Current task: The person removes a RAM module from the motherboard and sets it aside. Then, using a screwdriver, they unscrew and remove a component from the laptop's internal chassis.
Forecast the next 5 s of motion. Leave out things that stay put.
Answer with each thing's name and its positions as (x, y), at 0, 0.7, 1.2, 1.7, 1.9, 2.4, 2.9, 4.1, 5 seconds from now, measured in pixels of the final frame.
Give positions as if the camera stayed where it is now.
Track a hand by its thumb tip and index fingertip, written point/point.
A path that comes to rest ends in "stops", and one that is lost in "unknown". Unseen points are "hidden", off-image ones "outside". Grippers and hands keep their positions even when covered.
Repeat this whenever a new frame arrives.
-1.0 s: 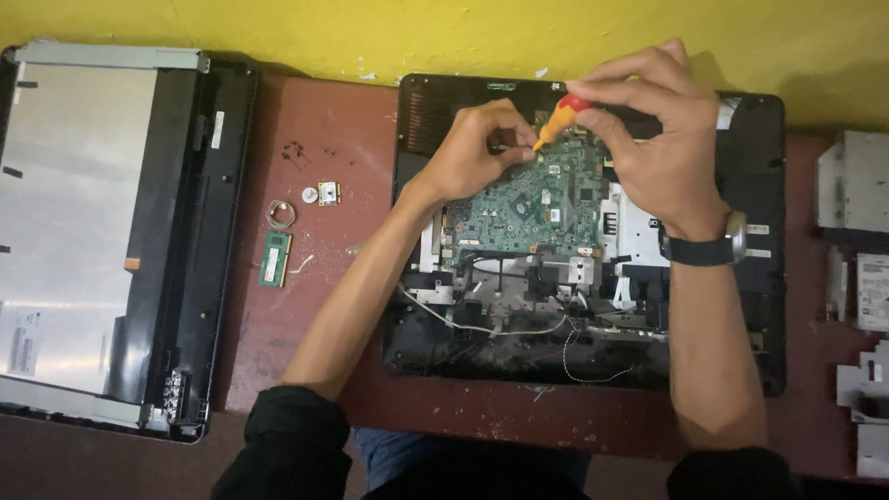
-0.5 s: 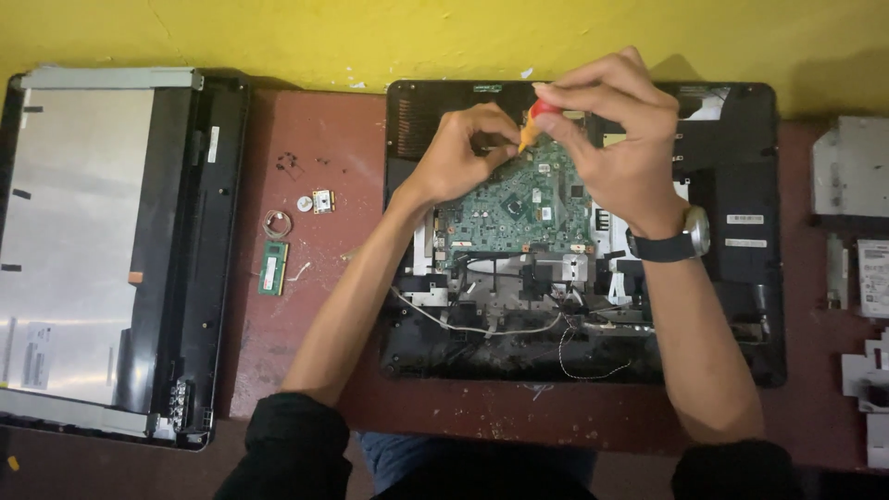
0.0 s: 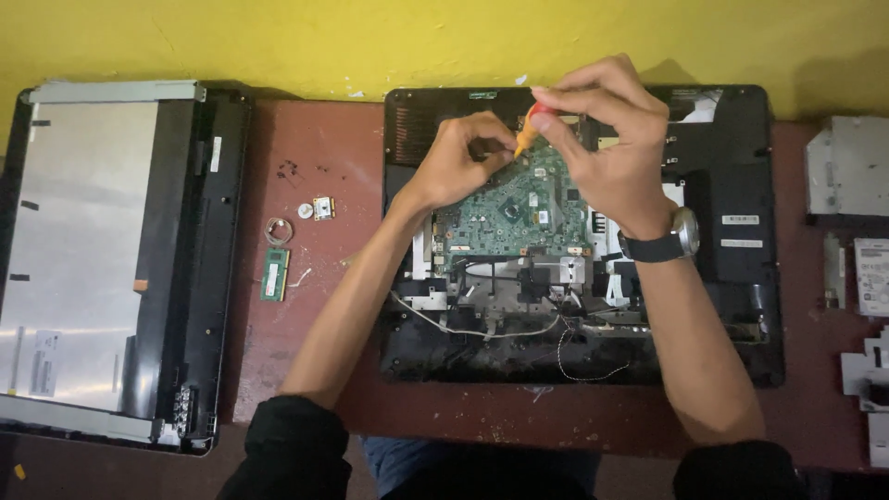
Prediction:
orange screwdriver with red cap: (528, 135) (526, 133) (524, 137) (537, 117) (533, 117) (524, 118) (527, 119) stops
right hand: (528, 118)/(536, 95) (529, 113)/(536, 105) (522, 122)/(529, 106) (552, 95)/(558, 81) (548, 98)/(553, 81) (527, 114)/(534, 96) (536, 111)/(537, 96) (531, 120)/(535, 108) (529, 123)/(535, 102)

